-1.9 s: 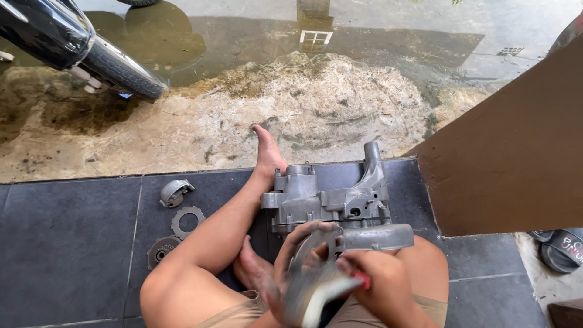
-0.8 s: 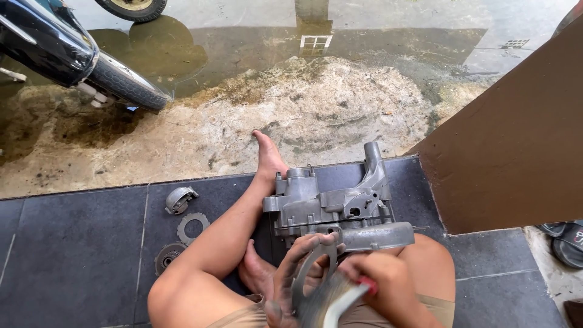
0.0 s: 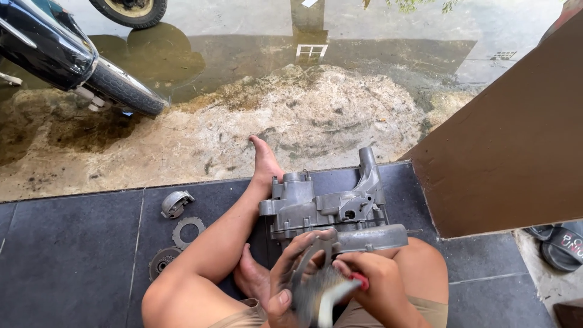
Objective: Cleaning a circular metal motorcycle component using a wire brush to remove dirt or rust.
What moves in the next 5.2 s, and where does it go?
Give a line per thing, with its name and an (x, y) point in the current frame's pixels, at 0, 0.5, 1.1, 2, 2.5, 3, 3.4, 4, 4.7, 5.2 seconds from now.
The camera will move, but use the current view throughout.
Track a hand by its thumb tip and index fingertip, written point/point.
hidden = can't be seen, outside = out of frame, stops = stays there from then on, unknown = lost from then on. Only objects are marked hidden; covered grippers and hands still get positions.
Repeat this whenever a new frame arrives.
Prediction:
toothed metal clutch plate ring: (312, 268) (308, 268) (300, 270) (317, 268) (296, 262) (302, 266) (308, 264) (310, 258) (313, 261) (315, 262)
wire brush with red handle: (333, 291) (335, 282) (325, 298) (332, 308) (317, 296) (327, 301) (325, 303) (324, 302) (328, 296) (334, 298)
right hand: (340, 272)/(340, 264) (345, 276)/(340, 261) (330, 285)/(331, 276) (330, 285)/(330, 279) (330, 289)/(327, 275) (332, 285)/(332, 278) (326, 284)/(327, 279) (330, 280)/(331, 273) (332, 274)/(332, 266) (332, 274)/(334, 268)

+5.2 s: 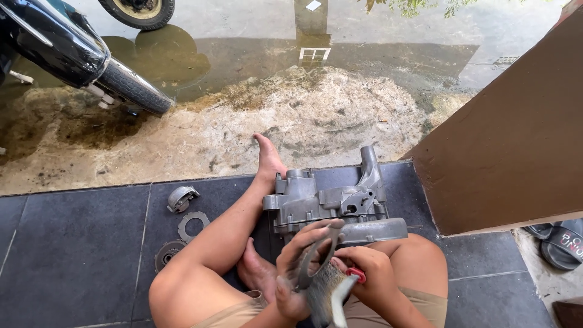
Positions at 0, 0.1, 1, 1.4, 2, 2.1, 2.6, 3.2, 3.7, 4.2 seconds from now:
toothed metal clutch plate ring: (317, 257) (316, 255) (320, 255) (316, 251) (314, 259) (315, 264) stops
wire brush with red handle: (336, 289) (330, 290) (334, 285) (328, 285) (328, 294) (333, 301) (335, 302) (332, 284) (334, 285) (334, 291)
right hand: (334, 266)/(336, 260) (333, 266)/(335, 261) (339, 277)/(335, 260) (337, 283)/(334, 261) (331, 278)/(332, 268) (332, 279)/(332, 268) (332, 276)/(333, 269) (333, 275)/(333, 264) (334, 267)/(336, 261) (333, 267)/(334, 264)

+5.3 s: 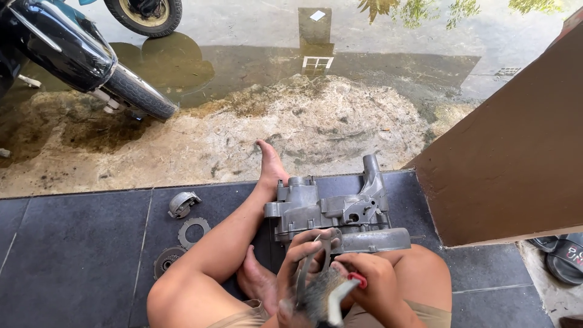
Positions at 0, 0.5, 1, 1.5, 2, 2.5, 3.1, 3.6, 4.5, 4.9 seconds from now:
toothed metal clutch plate ring: (312, 268) (314, 269) (320, 248) (327, 216) (337, 201) (329, 175) (316, 163) (318, 169) (321, 180) (323, 177)
wire brush with red handle: (334, 292) (336, 296) (334, 278) (335, 243) (336, 235) (344, 174) (336, 154) (328, 165) (325, 171) (329, 166)
left hand: (253, 142)/(266, 141) (254, 142)/(266, 140) (253, 140)/(265, 141) (253, 142)/(265, 141) (253, 143)/(264, 141) (298, 161)/(328, 145) (277, 151)/(311, 133) (278, 163)/(312, 145) (287, 163)/(312, 155) (290, 159)/(315, 150)
right hand: (333, 270)/(337, 265) (334, 274)/(335, 269) (343, 264)/(343, 251) (360, 243)/(360, 227) (372, 233)/(369, 216) (370, 191)/(367, 186) (360, 176)/(357, 171) (354, 185)/(352, 179) stops

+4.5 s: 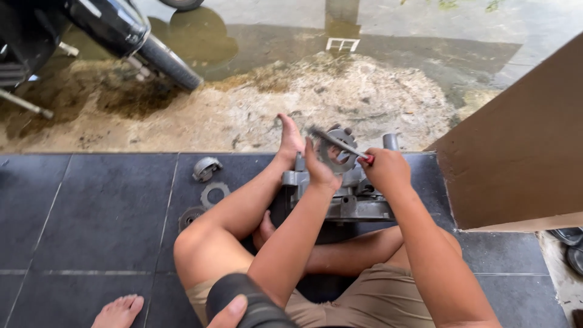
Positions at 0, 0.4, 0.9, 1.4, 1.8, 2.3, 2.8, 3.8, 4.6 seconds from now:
toothed metal clutch plate ring: (336, 152) (337, 149) (346, 142) (344, 137) (345, 134) (342, 141) (328, 158) (324, 157) (322, 167)
wire brush with red handle: (341, 145) (345, 140) (353, 133) (352, 133) (351, 131) (348, 130) (332, 149) (346, 162) (355, 189)
left hand: (304, 134)/(329, 128) (306, 130)/(332, 123) (314, 124)/(337, 122) (314, 119)/(341, 112) (315, 119)/(343, 108) (312, 122)/(340, 113) (295, 141)/(319, 137) (281, 157)/(319, 129) (270, 181)/(325, 138)
right hand: (365, 161)/(364, 160) (365, 158)/(366, 158) (369, 154)/(372, 153) (366, 153)/(369, 150) (367, 150)/(368, 149) (365, 152)/(365, 150) (357, 164)/(356, 159) (369, 177)/(363, 166) (366, 196)/(357, 179)

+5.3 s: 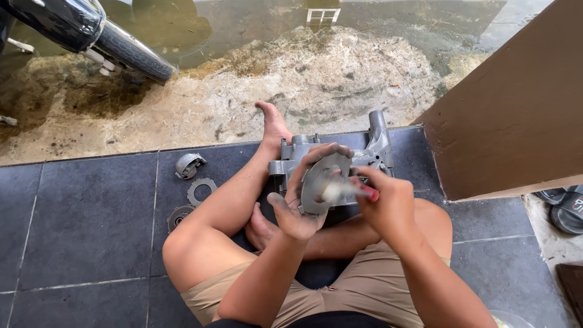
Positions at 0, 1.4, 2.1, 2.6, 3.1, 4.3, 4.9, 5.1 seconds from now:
toothed metal clutch plate ring: (325, 183) (331, 211) (333, 224) (337, 231) (337, 230) (319, 226) (323, 219) (316, 221)
wire brush with red handle: (344, 190) (348, 251) (349, 257) (356, 253) (361, 248) (359, 230) (359, 230) (350, 226)
left hand: (271, 195)/(334, 144) (276, 243)/(332, 192) (324, 260)/(347, 212) (313, 267)/(353, 208) (343, 260)/(358, 216) (264, 100)/(265, 108) (280, 103)/(268, 108) (299, 112)/(268, 111)
right hand: (354, 193)/(348, 177) (358, 212)/(356, 198) (353, 210)/(353, 201) (356, 209)/(355, 200) (362, 203)/(362, 191) (379, 176)/(376, 171) (382, 172)/(381, 166) (375, 177)/(375, 171)

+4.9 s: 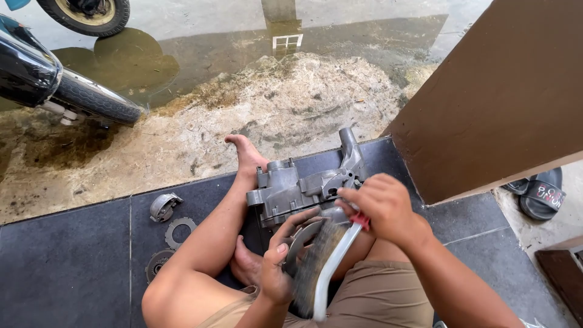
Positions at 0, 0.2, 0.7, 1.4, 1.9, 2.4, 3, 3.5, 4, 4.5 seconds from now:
toothed metal clutch plate ring: (302, 243) (296, 245) (313, 246) (302, 259) (303, 264) (303, 258) (286, 250) (290, 260) (289, 276) (298, 257)
wire brush with red handle: (331, 256) (321, 253) (317, 249) (328, 256) (327, 272) (327, 273) (333, 242) (328, 266) (331, 277) (328, 279)
left hand: (244, 133)/(234, 138) (265, 139)/(235, 141) (254, 131)/(227, 135) (217, 136)/(231, 140) (223, 128)/(227, 135) (235, 129)/(227, 136) (216, 138)/(232, 139) stops
right hand: (346, 194)/(344, 189) (340, 200)/(338, 195) (338, 205)/(335, 196) (343, 206)/(340, 198) (337, 212)/(334, 207) (338, 216)/(336, 208) (348, 214)/(345, 200) (327, 235)/(327, 223) (327, 236)/(326, 227) (334, 234)/(328, 218)

